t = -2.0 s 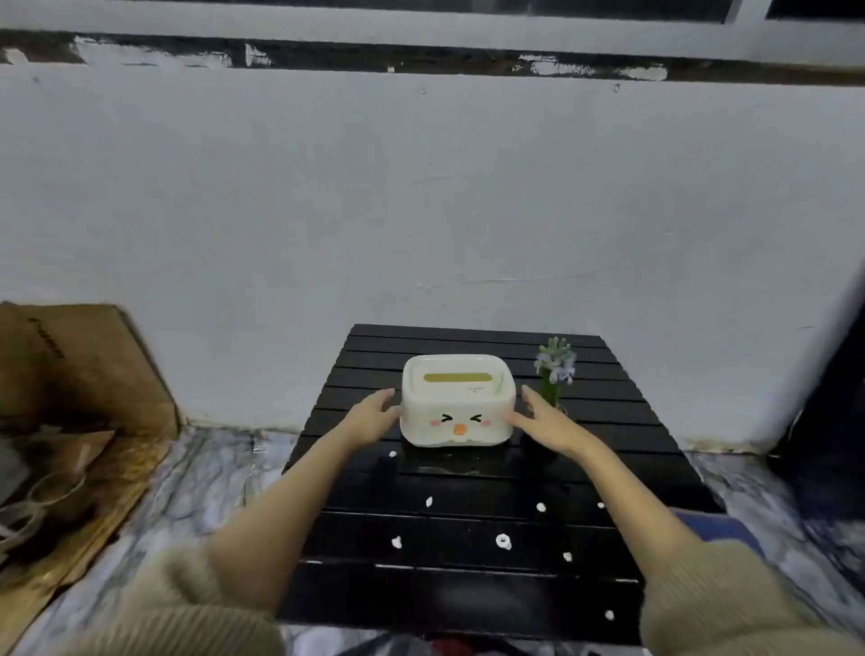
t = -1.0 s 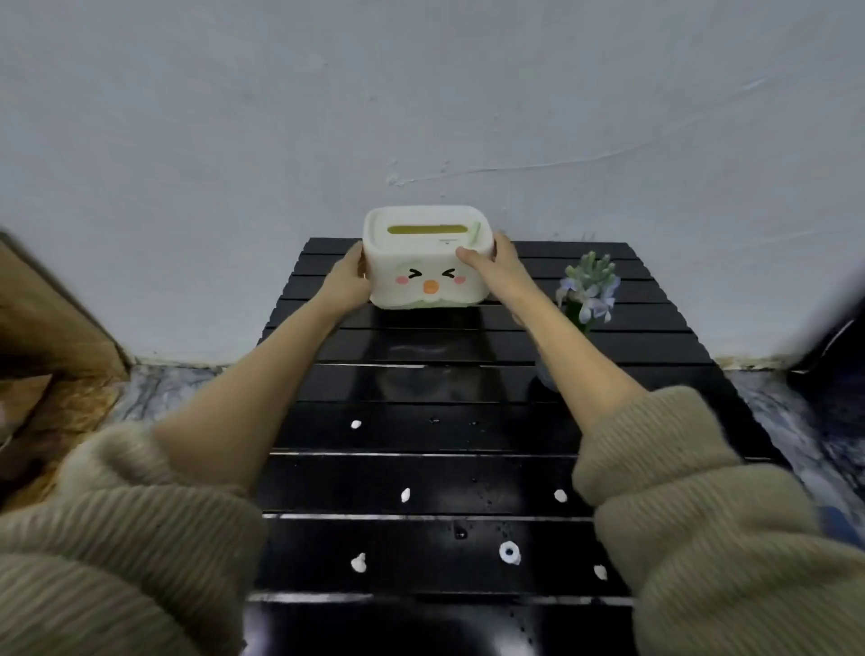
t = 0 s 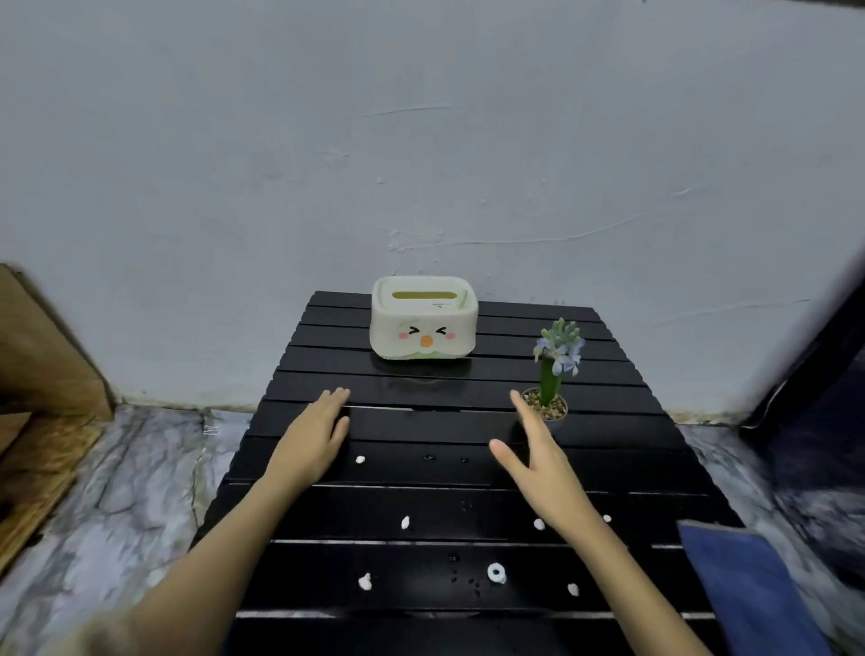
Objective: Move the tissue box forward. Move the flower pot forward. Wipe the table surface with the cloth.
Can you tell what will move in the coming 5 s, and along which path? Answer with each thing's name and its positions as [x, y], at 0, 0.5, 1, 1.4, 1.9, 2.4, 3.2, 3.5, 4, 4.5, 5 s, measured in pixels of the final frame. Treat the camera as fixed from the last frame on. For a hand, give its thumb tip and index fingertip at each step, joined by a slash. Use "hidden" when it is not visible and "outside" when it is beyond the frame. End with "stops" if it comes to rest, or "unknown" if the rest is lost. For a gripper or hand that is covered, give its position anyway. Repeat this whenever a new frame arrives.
small pot with blue flower: [551, 381] [548, 384] [535, 307] [513, 305] stops
blue cloth: [750, 588] [750, 588] [750, 588] [750, 588] [750, 588] [730, 573] [623, 530] [523, 548] [507, 469] [400, 526] [414, 651]
left hand: [346, 415]/[347, 385] [344, 411]/[349, 386] [345, 409]/[350, 382] [344, 410]/[350, 383] [347, 429]/[355, 395] [367, 508]/[380, 462] [291, 538]/[294, 482] [280, 560]/[278, 507] [258, 562]/[262, 517] stops
right hand: [489, 439]/[512, 384] [524, 421]/[560, 385] [502, 335]/[530, 319] [487, 336]/[521, 313] [562, 429]/[594, 384] [706, 607]/[765, 549] [643, 561]/[653, 535] [541, 575]/[534, 551] [526, 471]/[514, 478] [414, 520]/[398, 512] [420, 629]/[400, 644]

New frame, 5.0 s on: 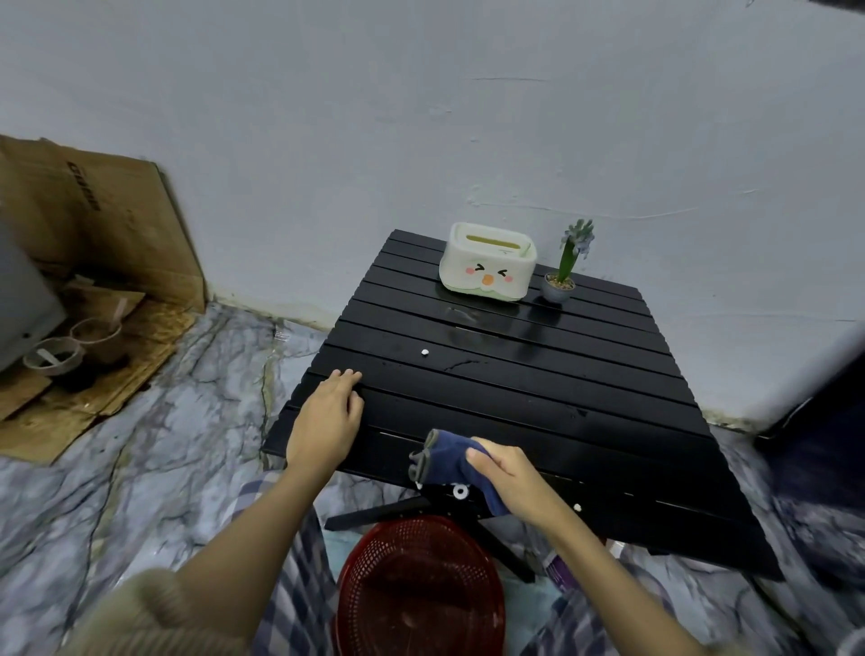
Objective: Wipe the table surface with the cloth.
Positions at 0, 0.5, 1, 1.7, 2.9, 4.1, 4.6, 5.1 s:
blue cloth: [457, 464] [519, 467] [565, 477] [518, 364] [434, 414] [572, 381] [587, 448] [493, 371]
left hand: [352, 392]/[357, 371] [352, 392]/[358, 372] [353, 393]/[358, 371] [352, 394]/[358, 373] [352, 393]/[359, 373] [355, 393]/[360, 369] [398, 377]/[402, 350] [393, 370]/[399, 342]
right hand: [465, 448]/[447, 458] [546, 459]/[528, 454] [578, 489]/[568, 473] [529, 355]/[511, 349] [443, 400]/[446, 426] [558, 385]/[578, 369] [593, 450]/[593, 420] [507, 384]/[507, 360]

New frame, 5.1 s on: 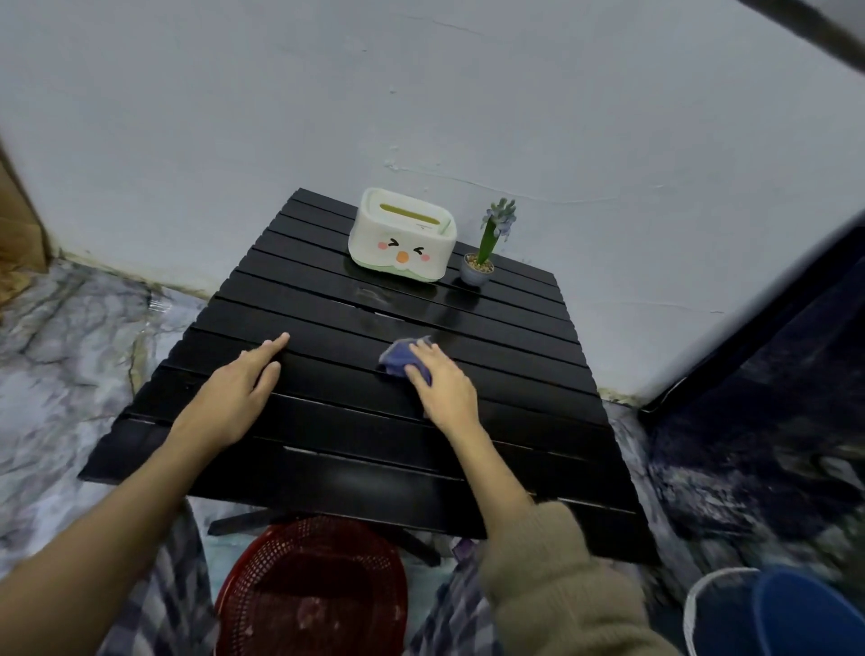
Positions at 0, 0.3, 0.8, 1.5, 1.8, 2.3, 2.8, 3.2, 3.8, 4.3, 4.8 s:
blue cloth: [404, 358] [573, 433] [435, 450] [458, 447] [555, 406] [583, 439] [460, 462] [366, 356] [268, 333] [371, 345] [215, 410]
left hand: [278, 365]/[288, 330] [300, 375]/[308, 343] [295, 375]/[307, 343] [335, 389]/[339, 352] [349, 395]/[354, 357] [345, 393]/[352, 361] [345, 395]/[351, 360] [293, 369]/[296, 327] [217, 347]/[220, 307] [221, 341]/[226, 302] [245, 314]/[254, 274]
right hand: [415, 378]/[418, 350] [576, 447]/[585, 427] [457, 460]/[457, 427] [468, 463]/[473, 428] [549, 414]/[556, 407] [590, 456]/[602, 440] [490, 470]/[490, 436] [369, 372]/[379, 348] [272, 352]/[282, 328] [382, 356]/[388, 337] [231, 411]/[225, 384]

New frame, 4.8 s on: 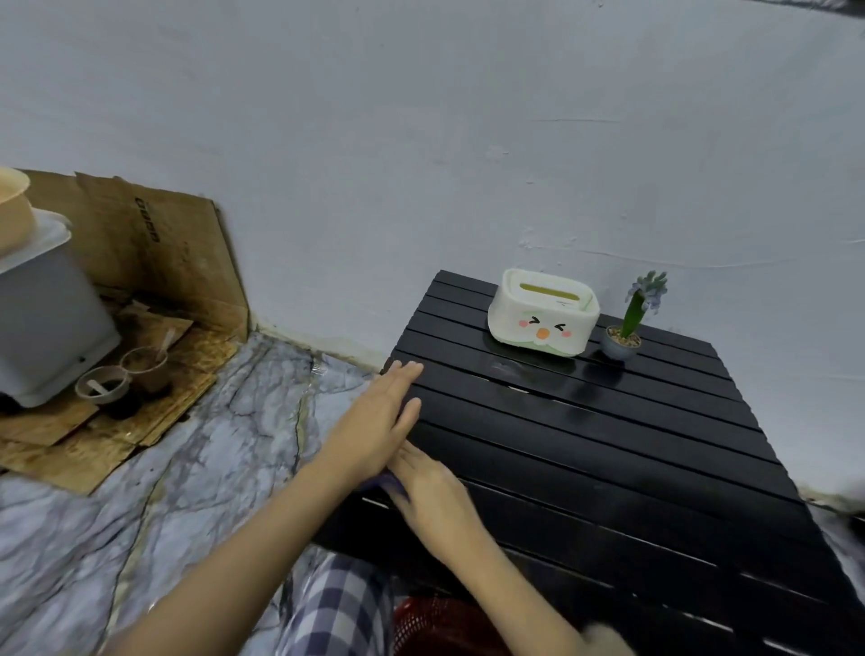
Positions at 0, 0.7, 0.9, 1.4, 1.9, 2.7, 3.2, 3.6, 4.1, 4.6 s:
blue cloth: [387, 482] [465, 487] [592, 514] [559, 369] [498, 422] [631, 613] [608, 488] [811, 576] [731, 628] outside
left hand: [418, 397]/[424, 360] [429, 431]/[432, 397] [433, 429]/[437, 397] [434, 423]/[437, 391] [430, 426]/[437, 397] [447, 458]/[448, 418] [475, 457]/[480, 419] [483, 470]/[490, 433] [478, 468]/[488, 434] [479, 431]/[490, 396]
right hand: [400, 484]/[393, 457] [463, 507]/[462, 462] [594, 534]/[589, 495] [558, 380]/[564, 375] [502, 434]/[497, 405] [615, 606]/[602, 554] [597, 502]/[595, 468] [785, 578]/[789, 548] [705, 635]/[693, 578] [713, 500]/[741, 463]

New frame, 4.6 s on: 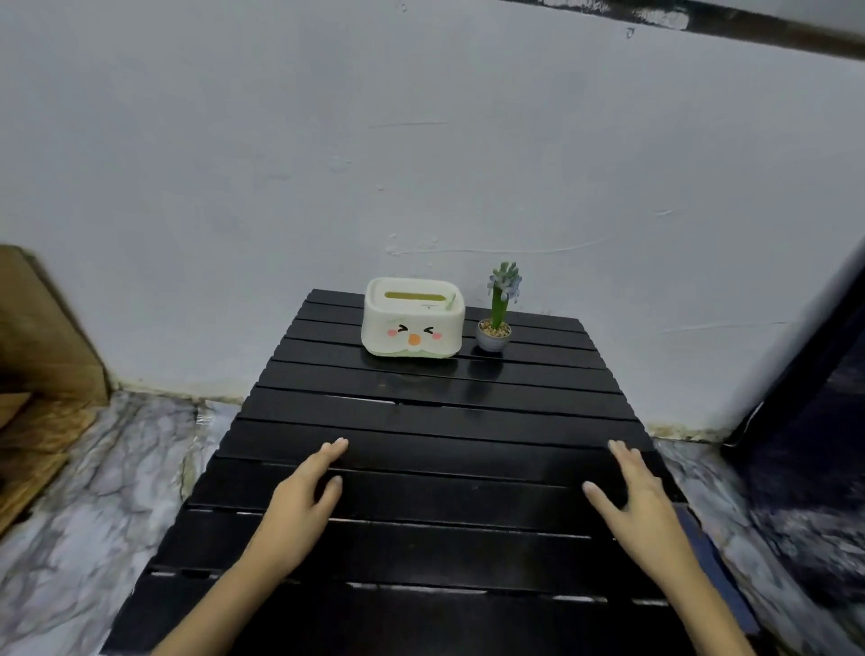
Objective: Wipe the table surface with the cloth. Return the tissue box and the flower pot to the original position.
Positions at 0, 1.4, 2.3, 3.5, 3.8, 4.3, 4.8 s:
white tissue box with cartoon face: [414, 318] [441, 383] [433, 414] stops
small pot with blue flower: [497, 314] [497, 314] [497, 314] [541, 361] [564, 413] stops
left hand: [341, 463]/[350, 422] [389, 447]/[392, 378] [341, 425]/[335, 389] [347, 415]/[339, 383] [330, 420]/[332, 386] [351, 454]/[349, 400] [395, 455]/[365, 395]
right hand: [577, 476]/[598, 434] [500, 396]/[494, 355] [500, 381]/[519, 351] [512, 391]/[547, 363] [529, 448]/[566, 415] [528, 473]/[549, 424] [490, 440]/[499, 390]

